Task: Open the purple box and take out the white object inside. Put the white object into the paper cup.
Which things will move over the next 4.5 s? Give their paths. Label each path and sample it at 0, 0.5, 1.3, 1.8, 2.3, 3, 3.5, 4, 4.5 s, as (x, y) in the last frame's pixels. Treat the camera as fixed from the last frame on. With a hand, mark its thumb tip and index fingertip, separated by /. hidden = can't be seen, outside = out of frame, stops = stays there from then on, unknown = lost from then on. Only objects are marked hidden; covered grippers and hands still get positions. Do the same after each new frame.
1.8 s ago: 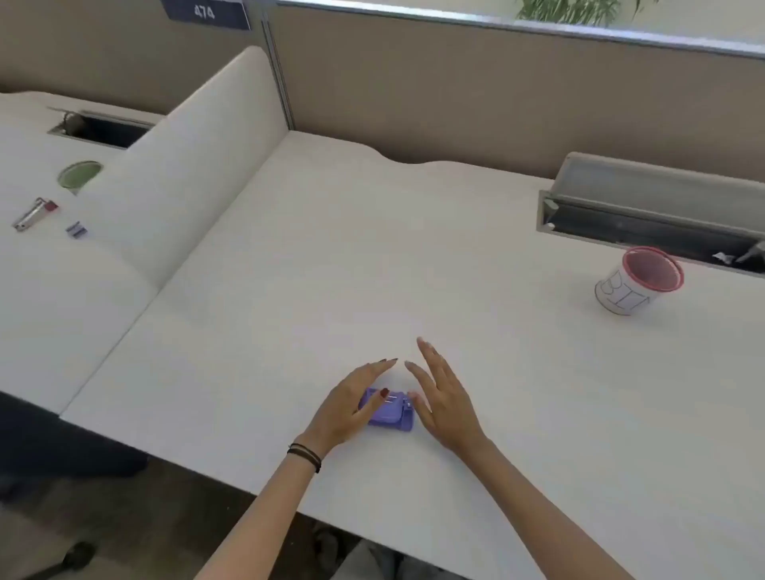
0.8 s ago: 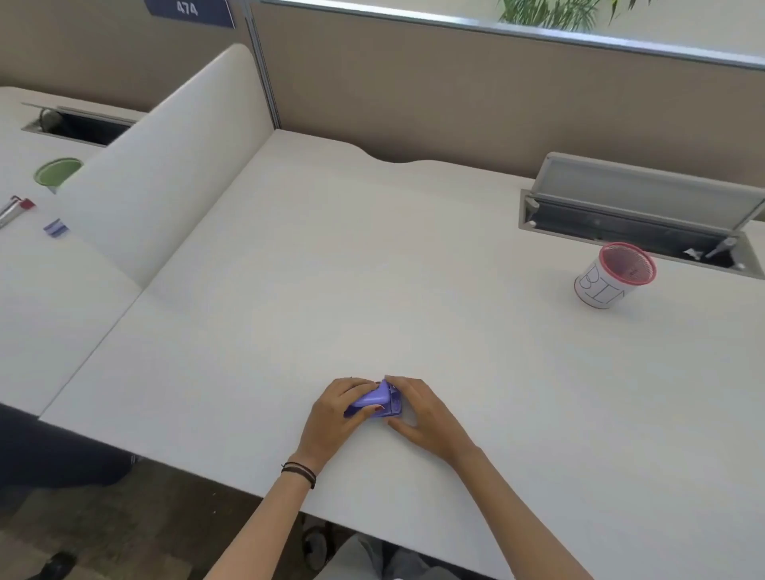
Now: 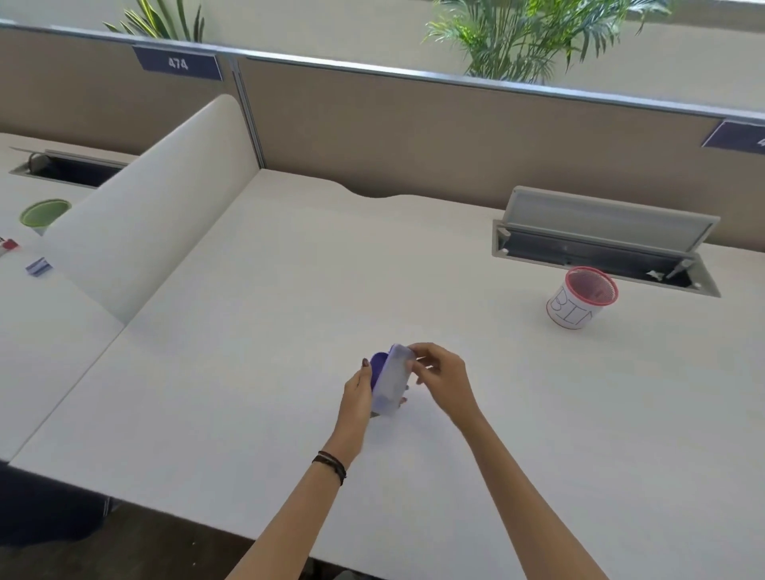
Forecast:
purple hole punch box: (385, 378) (426, 377) (437, 360) (429, 352) (434, 353) (396, 347) (388, 341) (397, 336) (431, 324)
transparent plastic lid: (393, 380) (428, 377) (436, 361) (428, 350) (434, 347) (408, 399) (379, 434) (379, 437) (381, 444)
pile of white paper bits: hidden hidden hidden hidden hidden (396, 346) (389, 338) (397, 334) (433, 322)
left hand: (373, 363)/(388, 370) (421, 359)/(428, 363) (436, 345)/(448, 353) (427, 340)/(441, 346) (426, 341)/(441, 345) (388, 339)/(408, 342) (380, 335)/(400, 335) (389, 330)/(408, 332) (421, 322)/(440, 318)
right hand: (415, 364)/(407, 355) (444, 351)/(443, 348) (451, 329)/(451, 329) (444, 315)/(440, 316) (448, 313)/(444, 314) (424, 387)/(420, 388) (384, 473)/(374, 470) (385, 479)/(376, 476) (459, 347)/(471, 323)

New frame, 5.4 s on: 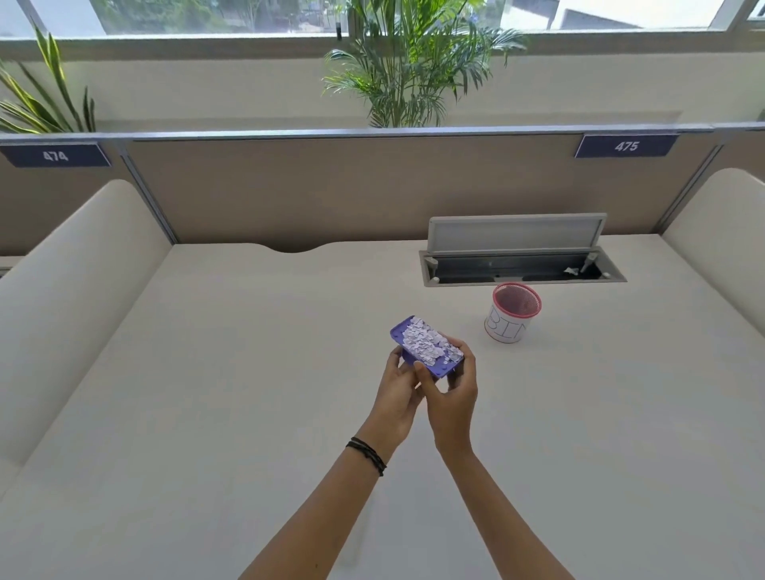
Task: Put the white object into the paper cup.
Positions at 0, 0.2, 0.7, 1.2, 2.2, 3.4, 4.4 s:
purple hole punch box: (427, 348) (454, 330) (534, 305) (544, 295) (537, 283) (532, 285) (473, 308)
pile of white paper bits: (428, 344) (455, 326) (538, 300) (549, 289) hidden hidden hidden
left hand: (425, 359)/(419, 340) (418, 343)/(418, 333) (352, 377)/(364, 363) (353, 378)/(355, 357) (355, 380)/(353, 355) (356, 379)/(353, 357) (366, 401)/(369, 375)
right hand: (418, 362)/(447, 335) (445, 341)/(474, 323) (530, 304)/(559, 297) (537, 287)/(573, 272) (527, 295)/(543, 267) (523, 299)/(536, 270) (466, 315)/(483, 294)

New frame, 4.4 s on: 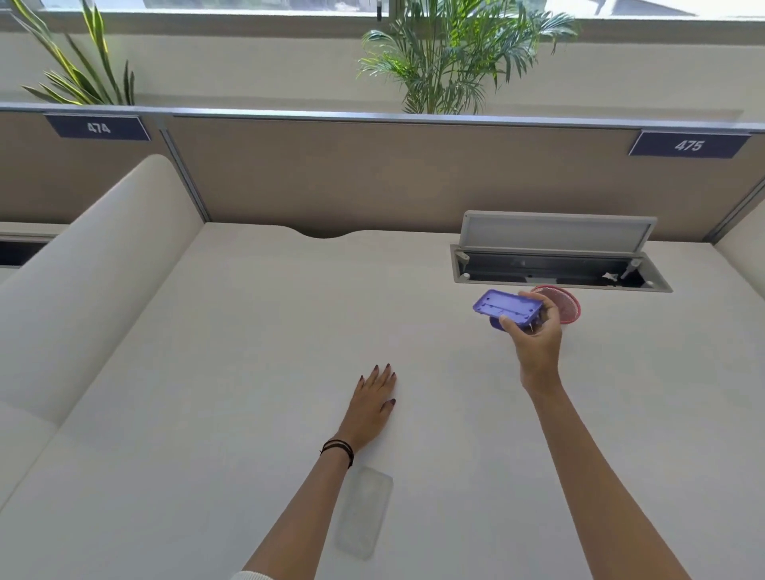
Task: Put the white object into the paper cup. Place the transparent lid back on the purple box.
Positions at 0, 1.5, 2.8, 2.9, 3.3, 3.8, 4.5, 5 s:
purple hole punch box: (509, 310) (337, 413) (344, 421) stops
transparent plastic lid: (365, 512) (365, 512) (394, 470) (396, 450) (389, 406) (358, 405) (348, 413) (347, 418)
left hand: (389, 394)/(393, 368) (315, 405)/(342, 398) (322, 409)/(349, 403) (322, 408)/(349, 403) (326, 406)/(349, 403) (331, 407)/(354, 403) (331, 411)/(351, 406) (333, 415)/(353, 412)
right hand: (501, 317)/(522, 296) (380, 458)/(368, 454) (419, 434)/(416, 433) (427, 420)/(424, 412) (420, 386)/(411, 382) (374, 416)/(368, 411) (362, 427)/(353, 418) (354, 444)/(351, 434)

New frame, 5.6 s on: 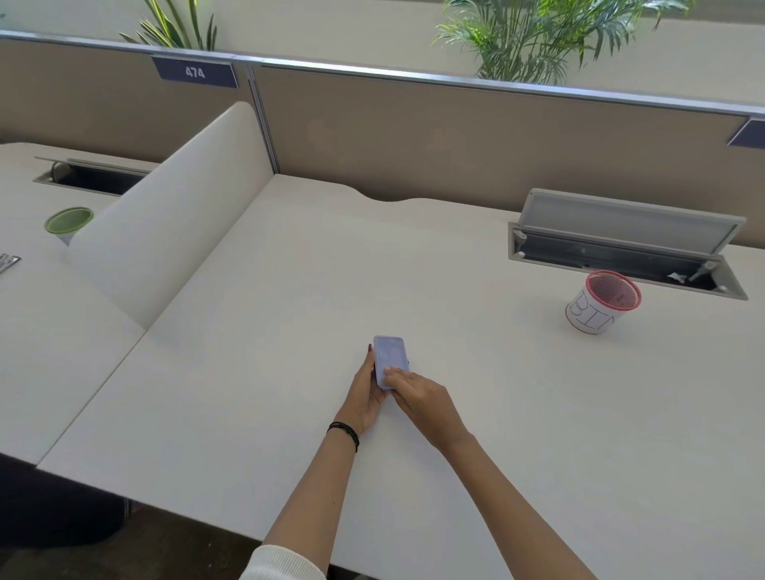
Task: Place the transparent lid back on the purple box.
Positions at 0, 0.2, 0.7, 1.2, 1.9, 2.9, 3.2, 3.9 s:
purple hole punch box: (391, 364) (390, 364) (387, 362) (392, 364) (403, 371) (415, 358) (393, 389) (365, 429)
transparent plastic lid: (391, 361) (390, 361) (387, 360) (392, 364) (403, 370) (417, 365) hidden hidden
left hand: (374, 351)/(396, 355) (383, 352)/(396, 355) (380, 352)/(394, 351) (379, 352)/(397, 355) (393, 342)/(399, 356) (400, 374)/(404, 363) (365, 393)/(377, 378) (340, 442)/(345, 426)
right hand: (396, 392)/(389, 383) (397, 403)/(383, 384) (391, 399)/(383, 382) (407, 378)/(404, 370) (415, 389)/(412, 384) (429, 366)/(412, 366) (409, 371)/(392, 378) (367, 438)/(361, 415)

